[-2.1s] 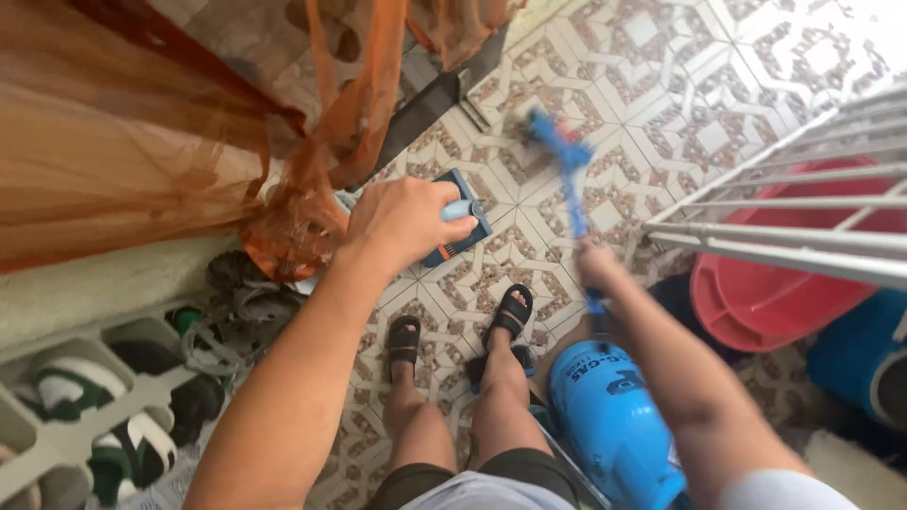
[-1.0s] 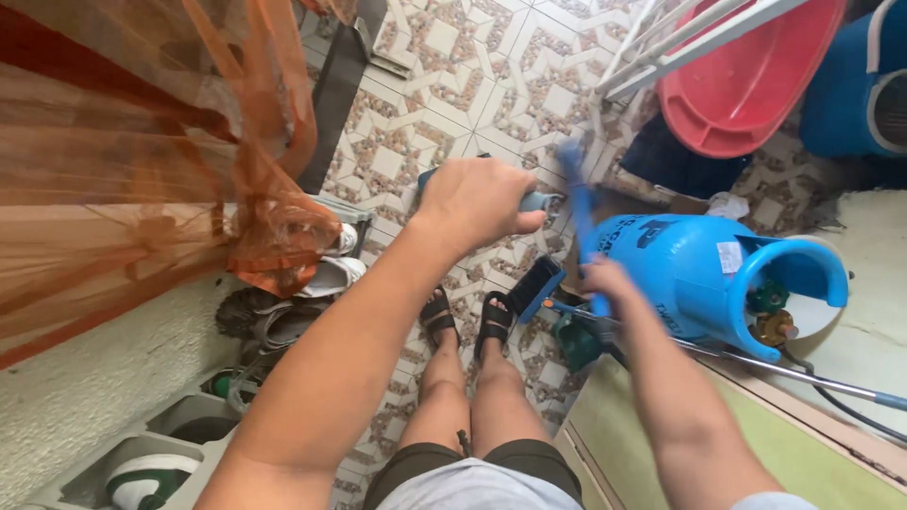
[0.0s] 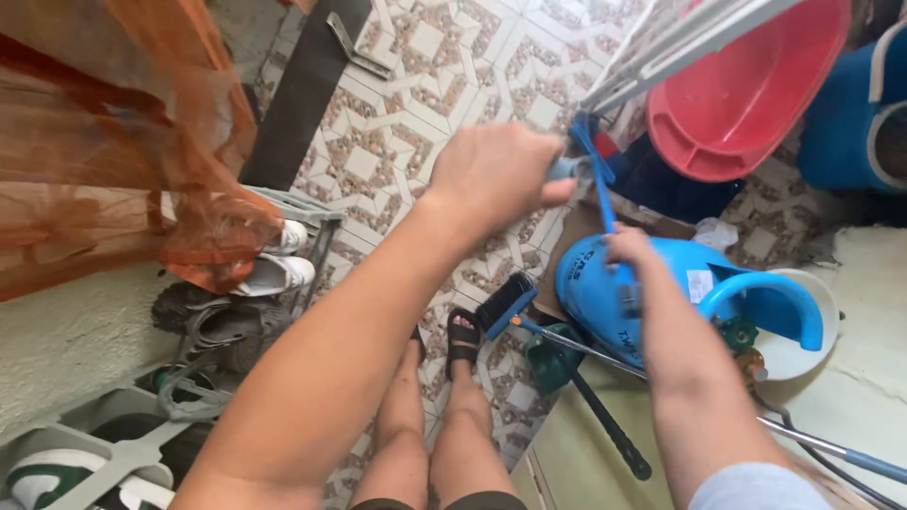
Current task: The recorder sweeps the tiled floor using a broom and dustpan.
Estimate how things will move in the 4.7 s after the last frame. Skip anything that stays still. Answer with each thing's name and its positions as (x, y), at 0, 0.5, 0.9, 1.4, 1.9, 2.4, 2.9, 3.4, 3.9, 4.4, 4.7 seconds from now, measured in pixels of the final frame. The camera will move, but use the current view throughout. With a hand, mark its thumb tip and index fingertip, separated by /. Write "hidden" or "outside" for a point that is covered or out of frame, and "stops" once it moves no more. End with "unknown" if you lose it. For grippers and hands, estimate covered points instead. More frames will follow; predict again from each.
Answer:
blue long-handled broom with red and blue bristles: (605, 205) (596, 201) (617, 198) (664, 152) (709, 80) (657, 168) (622, 182) (586, 191) (604, 183) (631, 160) (638, 166)
dark teal dustpan with orange comb and long handle: (564, 167) (520, 100) (555, 48) outside outside outside outside outside outside outside outside
left hand: (572, 195)/(539, 172) (670, 109)/(645, 80) (713, 57)/(678, 39) (744, 21)/(709, 6) (774, 1)/outside outside (764, 8)/outside (759, 13)/outside outside outside outside
right hand: (607, 245)/(606, 225) (598, 237)/(600, 232) (621, 238)/(624, 246) (658, 173)/(654, 187) (700, 109)/(707, 105) (652, 215)/(658, 198) (608, 238)/(615, 223) (594, 229)/(600, 217) (608, 233)/(603, 239) (613, 210)/(625, 195) (613, 221)/(611, 222)

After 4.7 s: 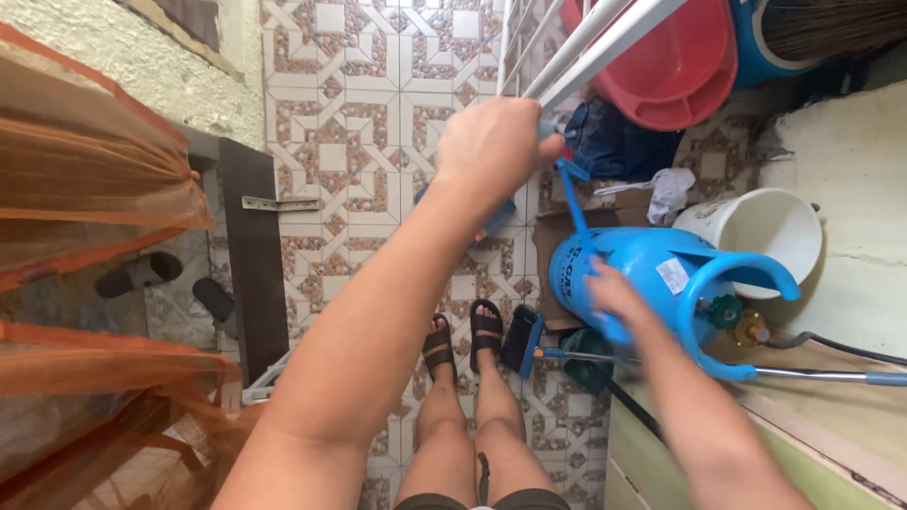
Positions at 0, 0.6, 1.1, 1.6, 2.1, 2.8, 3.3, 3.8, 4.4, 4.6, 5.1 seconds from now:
blue long-handled broom with red and blue bristles: (578, 217) (481, 214) (472, 228) (487, 267) (492, 370) (480, 485) (464, 504) outside outside (425, 487) outside
dark teal dustpan with orange comb and long handle: (496, 213) (405, 242) (410, 195) (411, 341) (405, 492) outside outside outside outside outside outside
left hand: (559, 148)/(525, 141) (418, 181)/(386, 187) (427, 200)/(403, 190) (422, 321)/(393, 317) (438, 507)/(410, 498) outside outside outside outside outside outside
right hand: (582, 277)/(580, 273) (505, 250)/(498, 243) (504, 233)/(503, 240) (537, 292)/(531, 286) (532, 393)/(521, 377) (540, 509)/(525, 489) outside/(509, 501) outside outside (484, 509)/(477, 499) outside

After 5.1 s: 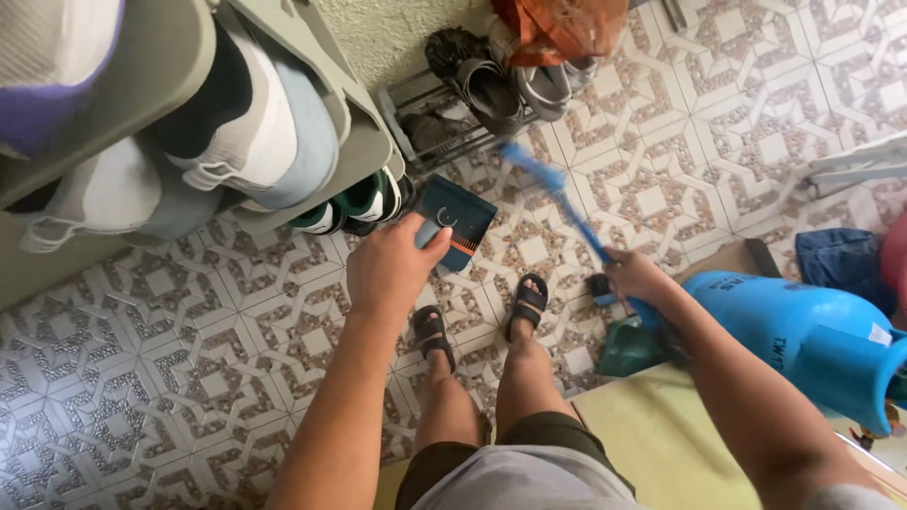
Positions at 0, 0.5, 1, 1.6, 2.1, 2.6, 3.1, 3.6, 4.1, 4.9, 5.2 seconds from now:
blue long-handled broom with red and blue bristles: (582, 227) (529, 278) (533, 304) (546, 339) (493, 403) (440, 426) (378, 409) (343, 363) (360, 308) (214, 404) (240, 410)
dark teal dustpan with orange comb and long handle: (453, 222) (434, 244) (459, 251) (507, 291) (440, 337) (414, 412) (274, 450) (140, 424) (106, 387) outside outside
left hand: (449, 229)/(422, 236) (436, 243)/(409, 240) (485, 297)/(460, 284) (520, 343)/(497, 316) (438, 394)/(434, 361) (409, 448)/(408, 413) (269, 462)/(265, 428) (112, 420)/(106, 401) (97, 396)/(88, 382) outside/(0, 444) outside
right hand: (595, 270)/(589, 259) (555, 325)/(548, 310) (556, 370)/(553, 348) (550, 395)/(548, 381) (469, 452)/(476, 437) (420, 483)/(433, 462) (374, 457)/(379, 443) (348, 405)/(357, 389) (349, 359)/(356, 353) (223, 447)/(223, 451) (228, 459)/(233, 450)

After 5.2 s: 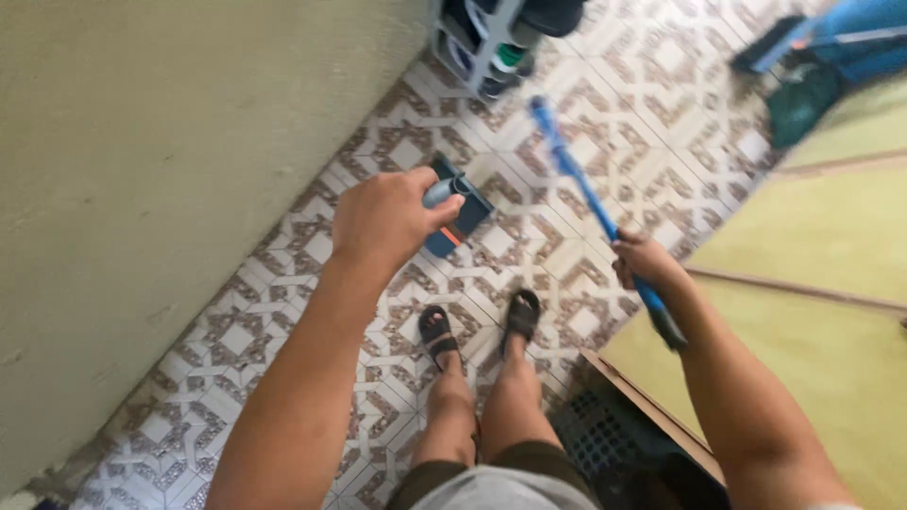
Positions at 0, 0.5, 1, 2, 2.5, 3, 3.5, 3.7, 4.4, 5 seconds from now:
blue long-handled broom with red and blue bristles: (592, 201) (568, 217) (537, 194) (426, 154) (405, 201) (381, 160) (367, 184) (420, 262) (477, 351) (681, 344)
dark teal dustpan with orange comb and long handle: (455, 207) (428, 194) (486, 102) (317, 177) (256, 208) (241, 246) (326, 373) (374, 434) (565, 503) (835, 381)
left hand: (466, 198)/(437, 192) (445, 175)/(411, 177) (510, 112)/(475, 129) (310, 159)/(296, 187) (264, 191)/(256, 217) (274, 216)/(268, 244) (347, 345)/(356, 371) (400, 382)/(410, 405) (596, 470)/(600, 484) (854, 359)/(859, 351)
right hand: (605, 253)/(600, 249) (601, 251)/(593, 244) (568, 219)/(559, 215) (463, 166)/(461, 162) (437, 202)/(432, 201) (431, 141)/(418, 149) (431, 169)/(412, 176) (454, 230)/(445, 236) (494, 297)/(482, 303) (640, 325)/(640, 318)

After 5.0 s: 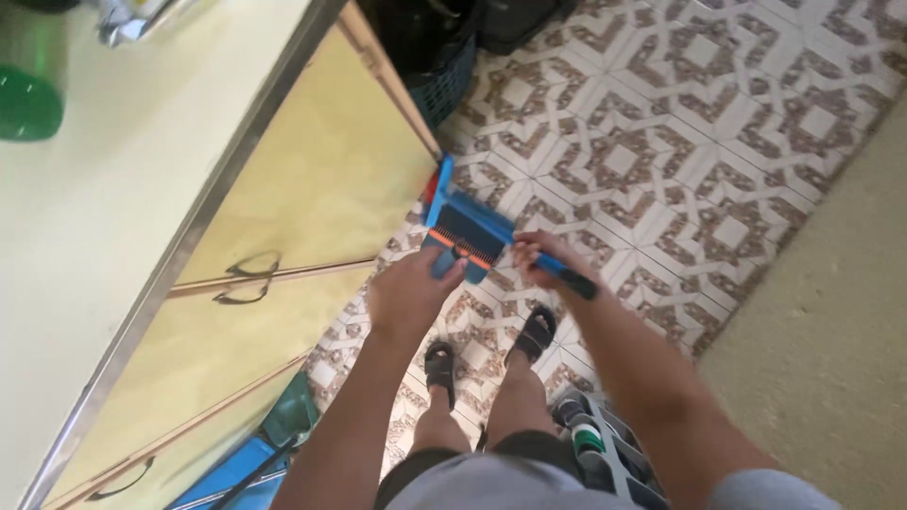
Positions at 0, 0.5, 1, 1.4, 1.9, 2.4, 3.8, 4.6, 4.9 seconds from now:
blue long-handled broom with red and blue bristles: (485, 221) (498, 237) (484, 174) (630, 172) (674, 213) (536, 293) (660, 262) (689, 222) (578, 109)
dark teal dustpan with orange comb and long handle: (466, 238) (406, 326) (408, 217) (508, 125) (546, 155) (440, 190) (573, 122) (671, 104) (616, 70)
left hand: (467, 263)/(442, 265) (391, 359)/(373, 353) (418, 258)/(402, 251) (505, 161)/(480, 159) (549, 177)/(524, 168) (449, 234)/(428, 220) (571, 189)/(549, 174) (668, 161)/(645, 145) (609, 112)/(592, 96)
right hand: (524, 232)/(530, 241) (513, 253)/(517, 258) (509, 197)/(512, 203) (642, 194)/(647, 201) (670, 241)/(670, 251) (565, 351)/(561, 371) (656, 294)/(657, 302) (681, 249)/(680, 252) (593, 133)/(599, 144)

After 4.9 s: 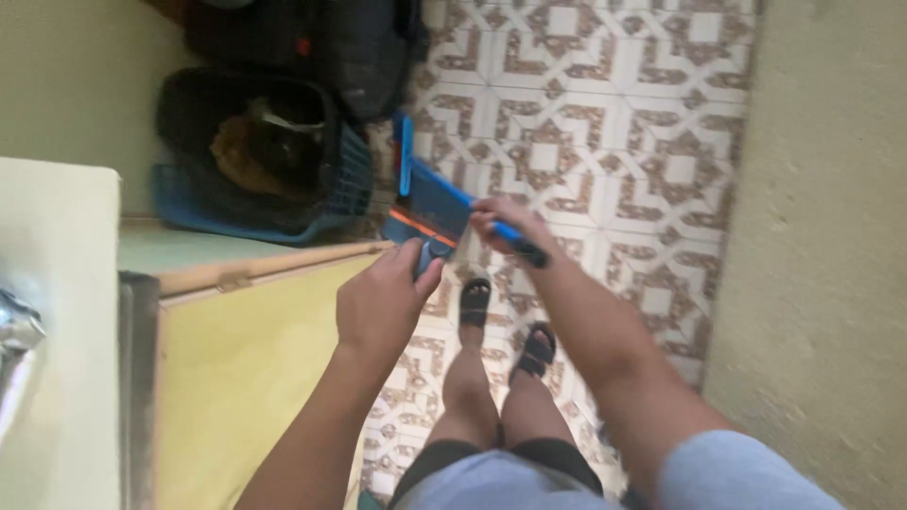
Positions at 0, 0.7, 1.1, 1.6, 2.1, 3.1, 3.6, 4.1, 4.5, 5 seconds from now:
blue long-handled broom with red and blue bristles: (451, 190) (441, 132) (609, 151) (724, 152) (793, 243) (781, 99) (809, 91) outside outside outside
dark teal dustpan with orange comb and long handle: (428, 220) (389, 135) (438, 131) (606, 29) outside outside outside outside outside outside
left hand: (442, 265)/(421, 251) (372, 191)/(360, 180) (410, 159)/(396, 150) (602, 80)/(584, 63) (865, 12)/outside outside outside outside outside outside
right hand: (477, 203)/(487, 211) (486, 145)/(487, 150) (620, 174)/(622, 179) (749, 193)/(745, 200) (810, 273)/(802, 274) (772, 91)/(759, 95) (777, 90)/(764, 93) outside outside outside

